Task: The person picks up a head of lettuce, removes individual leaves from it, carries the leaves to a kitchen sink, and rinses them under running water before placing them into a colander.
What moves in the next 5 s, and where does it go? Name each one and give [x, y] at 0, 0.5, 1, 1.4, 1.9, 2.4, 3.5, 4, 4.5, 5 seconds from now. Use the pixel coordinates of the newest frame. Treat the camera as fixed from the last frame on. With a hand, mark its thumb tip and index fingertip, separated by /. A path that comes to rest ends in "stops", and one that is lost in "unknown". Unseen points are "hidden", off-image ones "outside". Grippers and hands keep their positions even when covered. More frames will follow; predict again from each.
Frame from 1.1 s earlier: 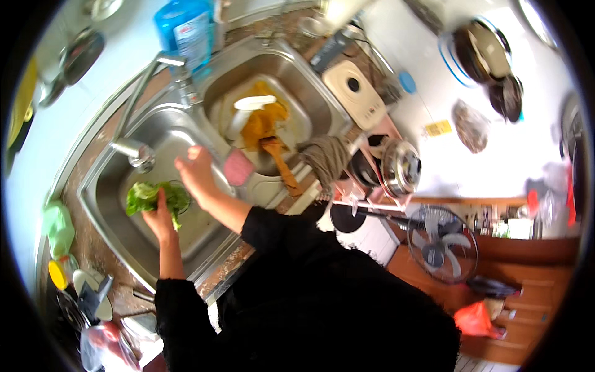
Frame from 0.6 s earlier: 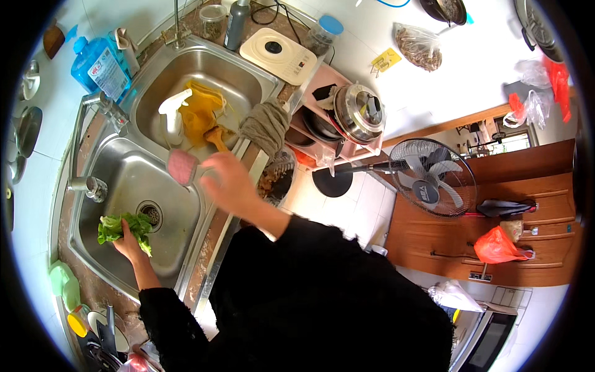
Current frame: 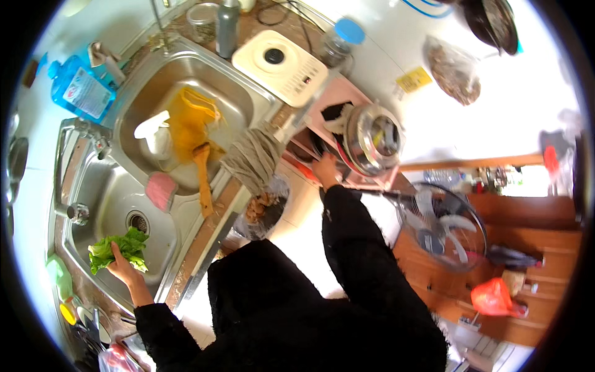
green lettuce bunch: [119, 250] [120, 251] [125, 236] [123, 240] [122, 252] [122, 278] [121, 282] [119, 288] [118, 290] [125, 299]
stainless steel bowl: [321, 152] [315, 155] [318, 154] [313, 161] [314, 215] [145, 251] [134, 225] stops
left hand: [111, 244]/[108, 241] [114, 241]/[105, 243] [122, 229]/[113, 231] [120, 234]/[114, 234] [116, 247]/[111, 245] [117, 273]/[113, 270] [121, 276]/[115, 276] [120, 282]/[115, 280] [122, 289]/[113, 284] [130, 298]/[120, 291]
right hand: [313, 161]/[319, 156] [319, 161]/[324, 163] [325, 162]/[330, 158] [322, 172]/[329, 162] [333, 237]/[341, 238] [207, 279]/[208, 281] [162, 247]/[162, 238] unknown

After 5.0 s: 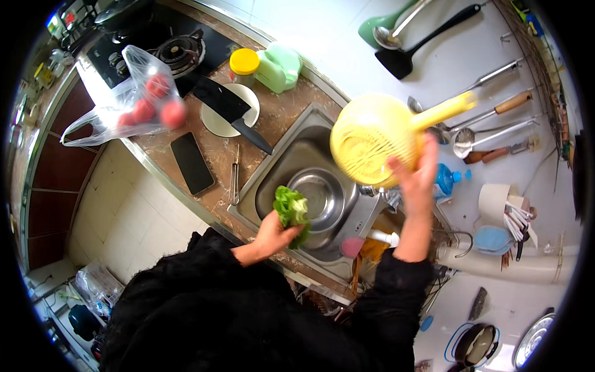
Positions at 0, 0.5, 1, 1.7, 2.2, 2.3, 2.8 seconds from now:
green lettuce bunch: [292, 213] [262, 205] [299, 194] [320, 201] [325, 215] [325, 214] [330, 219]
yellow plastic colander with handle: [377, 139] [316, 201] [312, 199] stops
left hand: [302, 227]/[302, 210] [274, 210]/[272, 198] [312, 198]/[309, 186] [333, 198]/[329, 203] [330, 214]/[321, 198] [346, 212]/[336, 191] [322, 215]/[319, 202]
right hand: [393, 151]/[413, 129] [313, 220]/[312, 216] [318, 216]/[316, 212] [325, 217]/[331, 198] [326, 203]/[328, 193] [340, 200]/[336, 189] [343, 215]/[344, 205]

